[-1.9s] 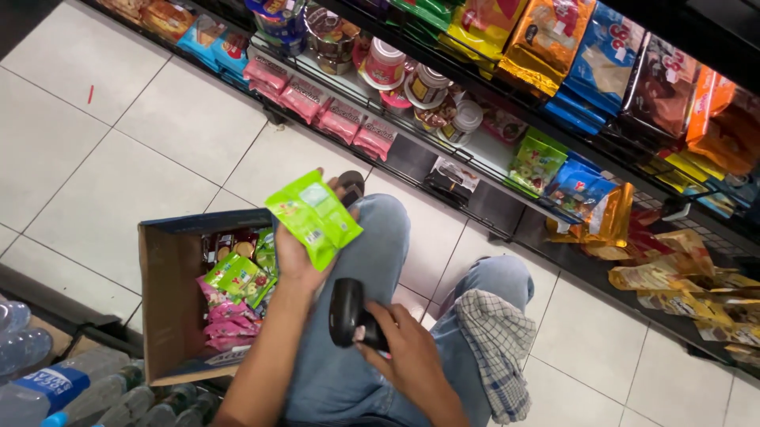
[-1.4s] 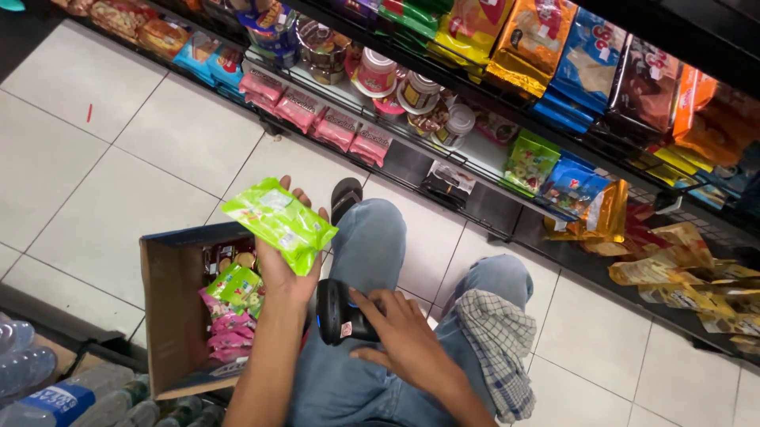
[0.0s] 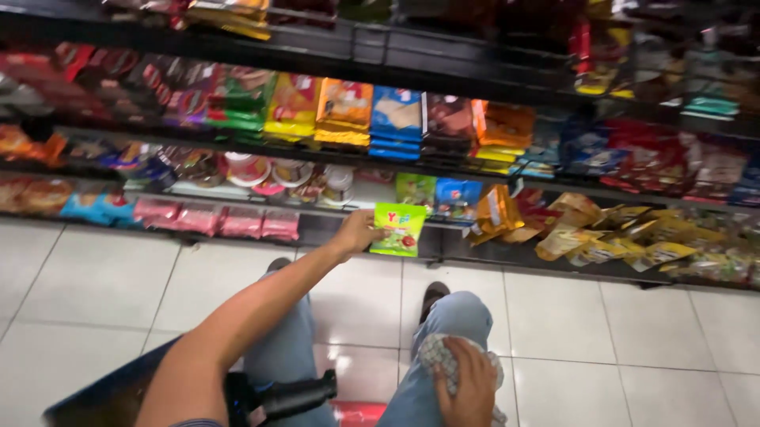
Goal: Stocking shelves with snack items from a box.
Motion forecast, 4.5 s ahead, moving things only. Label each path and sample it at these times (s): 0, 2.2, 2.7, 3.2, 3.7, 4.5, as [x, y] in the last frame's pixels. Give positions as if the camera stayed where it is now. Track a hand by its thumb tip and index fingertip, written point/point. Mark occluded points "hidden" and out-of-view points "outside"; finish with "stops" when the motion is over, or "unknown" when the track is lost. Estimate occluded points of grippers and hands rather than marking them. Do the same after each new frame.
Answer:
green Yupi candy packet: [398, 230] [403, 207] [418, 204] [404, 201] [415, 203] [414, 201]
gray checkered cloth: [451, 363] [446, 356] [453, 357] [434, 348] stops
left hand: [390, 235]/[395, 221] [399, 212]/[377, 191] [384, 212]/[369, 201] [395, 203]/[375, 187] [412, 190]/[411, 185] [407, 214]/[409, 180]
right hand: [438, 368]/[450, 341] [447, 358]/[450, 347] [446, 356]/[452, 335] [427, 348]/[434, 330] [428, 349]/[435, 338] [429, 349]/[436, 341]

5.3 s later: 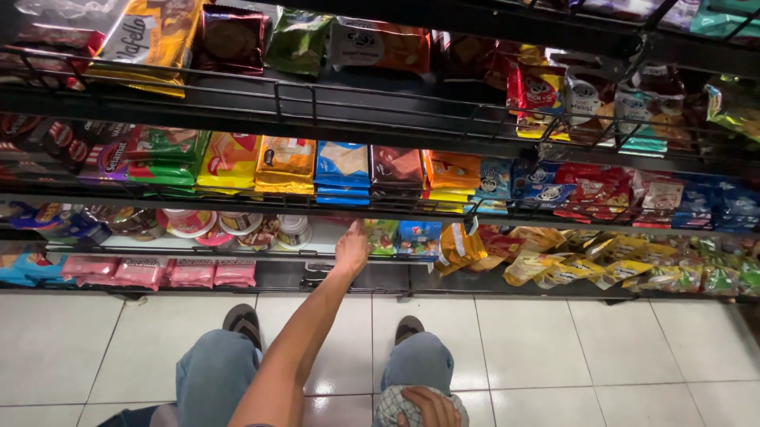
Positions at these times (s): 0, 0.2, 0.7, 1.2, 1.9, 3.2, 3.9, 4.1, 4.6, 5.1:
green Yupi candy packet: outside outside outside outside outside outside outside outside [218, 397] [330, 402]
gray checkered cloth: [410, 409] [408, 410] [407, 409] [416, 414] [372, 418] [411, 383] [395, 398] [403, 376] [374, 414] outside
left hand: [372, 247]/[361, 225] [371, 241]/[362, 223] [368, 246]/[346, 216] [342, 290]/[329, 251] outside outside outside outside outside/[196, 403] outside/[315, 403]
right hand: [400, 408]/[409, 396] [400, 408]/[409, 396] [402, 408]/[409, 394] [410, 416]/[415, 394] [371, 417]/[372, 393] [413, 381]/[416, 359] [395, 398]/[397, 370] [403, 386]/[405, 353] [372, 412]/[384, 381] outside/[305, 395]

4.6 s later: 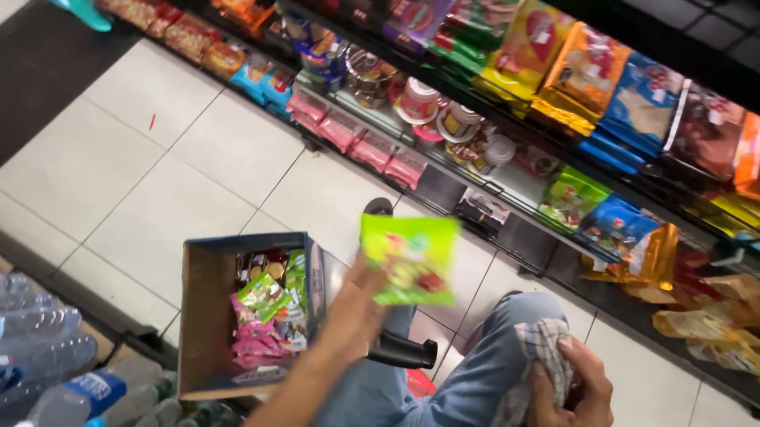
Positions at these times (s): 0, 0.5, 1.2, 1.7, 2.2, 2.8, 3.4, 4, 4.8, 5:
green Yupi candy packet: [410, 260] [504, 326] [458, 324] [461, 316] [448, 295] [447, 283] [430, 270] [439, 300] [435, 292] [419, 280]
gray checkered cloth: [541, 362] [505, 345] [486, 315] [472, 315] [463, 307] [453, 323] [441, 330] [474, 304] [465, 309] [425, 314]
left hand: [387, 273]/[391, 254] [466, 339]/[493, 317] [421, 300]/[462, 286] [449, 316]/[463, 299] [427, 293]/[455, 284] [408, 268]/[443, 251] [381, 254]/[412, 229] [405, 279]/[441, 261] [410, 274]/[423, 252] [390, 258]/[433, 244]
right hand: [536, 358]/[573, 342] [496, 338]/[521, 306] [469, 304]/[493, 282] [465, 303]/[488, 283] [455, 304]/[477, 286] [439, 320]/[459, 297] [440, 334]/[453, 310] [467, 292]/[494, 277] [439, 320]/[485, 287] [419, 339]/[443, 291]

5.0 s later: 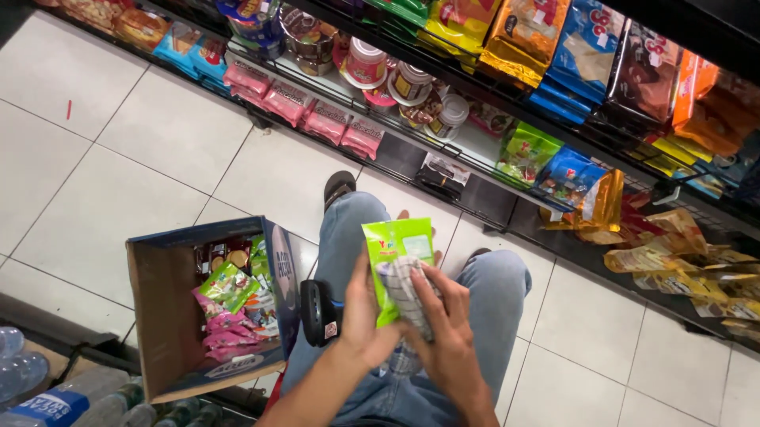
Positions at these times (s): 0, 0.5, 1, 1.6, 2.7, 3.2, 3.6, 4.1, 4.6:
green Yupi candy packet: [399, 268] [399, 267] [393, 269] [404, 274] [400, 275] [346, 239] [298, 226] [282, 221] [281, 223]
black barcode scanner: [322, 314] [322, 314] [322, 314] [322, 314] [322, 314] [322, 314] [322, 314] [345, 317] [349, 310]
gray checkered cloth: [407, 299] [409, 321] [418, 324] [420, 317] [434, 301] [527, 358] [492, 341] stops
left hand: [366, 245]/[409, 224] [362, 239]/[405, 214] [353, 241]/[397, 213] [366, 248]/[408, 220] [358, 250]/[404, 218] [288, 216]/[353, 181] [242, 209]/[299, 171] [225, 213]/[284, 171] [244, 214]/[274, 176]
right hand: [403, 323]/[423, 274] [414, 324]/[416, 285] [422, 336]/[415, 303] [426, 336]/[413, 306] [439, 300]/[449, 267] [524, 366]/[524, 318] [408, 349]/[421, 289] [364, 346]/[373, 315] [365, 346]/[371, 307]

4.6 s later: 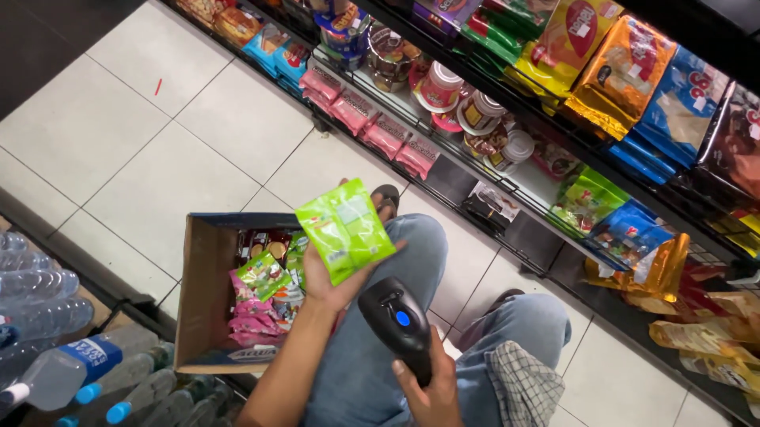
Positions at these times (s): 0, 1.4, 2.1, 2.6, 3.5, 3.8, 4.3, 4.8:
green Yupi candy packet: [344, 230] [551, 245] [598, 234] [597, 237] [586, 233] [595, 236] [600, 221] [600, 221]
black barcode scanner: [399, 327] [391, 352] stops
gray checkered cloth: [522, 384] outside [532, 424] hidden hidden hidden [529, 421] [558, 416]
left hand: [314, 216]/[345, 186] [523, 233]/[523, 223] [584, 223]/[583, 213] [572, 241]/[574, 212] [564, 216]/[568, 204] [571, 237]/[566, 209] [559, 231]/[556, 187] [460, 201]/[465, 190]
right hand: [399, 365]/[411, 328] outside/[595, 407] [531, 421]/[562, 417] [516, 400]/[519, 391] [506, 391]/[507, 384] [502, 393]/[505, 386] [525, 415]/[552, 410] [538, 410]/[568, 394]

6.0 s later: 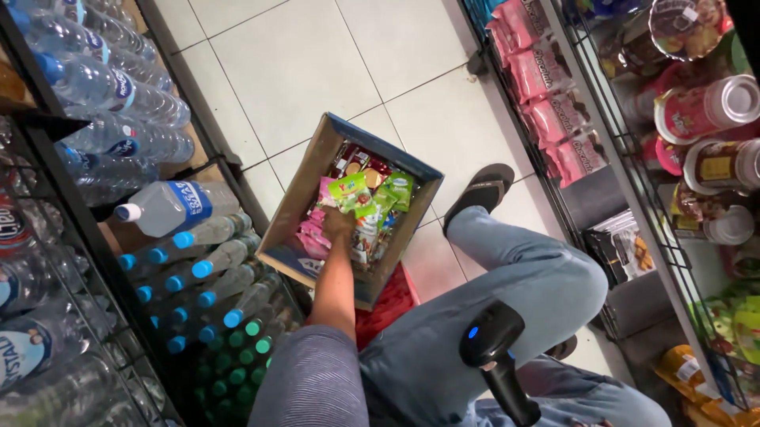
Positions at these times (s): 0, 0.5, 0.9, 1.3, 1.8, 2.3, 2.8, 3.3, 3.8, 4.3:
green Yupi candy packet: [349, 192] [358, 178] [448, 203] [629, 395] [623, 398] [647, 402] [671, 391] [661, 411] [629, 379] outside
left hand: [353, 211]/[331, 209] [354, 198]/[348, 184] [444, 195]/[452, 175] [597, 355]/[619, 364] [599, 364]/[630, 383] [621, 367]/[657, 360] [614, 310]/[683, 336] [616, 343]/[675, 372] [623, 343]/[632, 344] [666, 397]/[706, 405]

